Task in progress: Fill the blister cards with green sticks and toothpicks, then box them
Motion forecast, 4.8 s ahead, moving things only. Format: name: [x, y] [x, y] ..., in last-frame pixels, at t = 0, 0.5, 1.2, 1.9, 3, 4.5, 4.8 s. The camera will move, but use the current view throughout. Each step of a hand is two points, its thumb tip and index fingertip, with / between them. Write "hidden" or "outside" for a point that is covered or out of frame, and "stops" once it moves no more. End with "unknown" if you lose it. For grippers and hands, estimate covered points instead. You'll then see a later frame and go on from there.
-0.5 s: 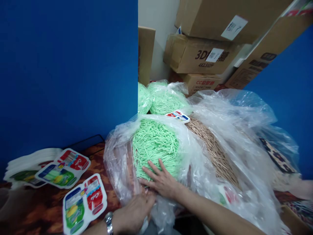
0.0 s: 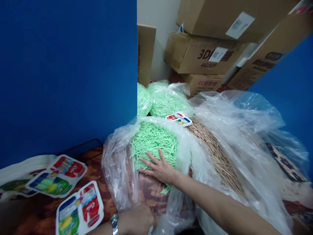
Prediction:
printed red and green blister card: [80, 210] [80, 210] [80, 210] [80, 210] hidden [154, 196] [155, 195]
right hand: [151, 172]/[140, 170] [147, 172]/[138, 165] [161, 182]/[150, 178] [143, 183]/[134, 180] [140, 189]/[134, 188] [166, 180]/[162, 187] [167, 185]/[165, 189]

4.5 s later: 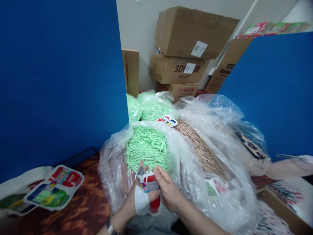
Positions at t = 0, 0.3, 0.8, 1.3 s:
printed red and green blister card: [149, 188] [149, 186] [155, 180] [172, 183]
clear plastic bag holding green sticks: [142, 168] [142, 168] [142, 168] [140, 161]
left hand: [156, 191]/[144, 163] [157, 186]/[154, 179] [163, 178]/[158, 177] [177, 185]/[174, 182]
right hand: [155, 168]/[153, 176] [155, 170]/[155, 177] [181, 156]/[180, 144] [172, 157]/[173, 148]

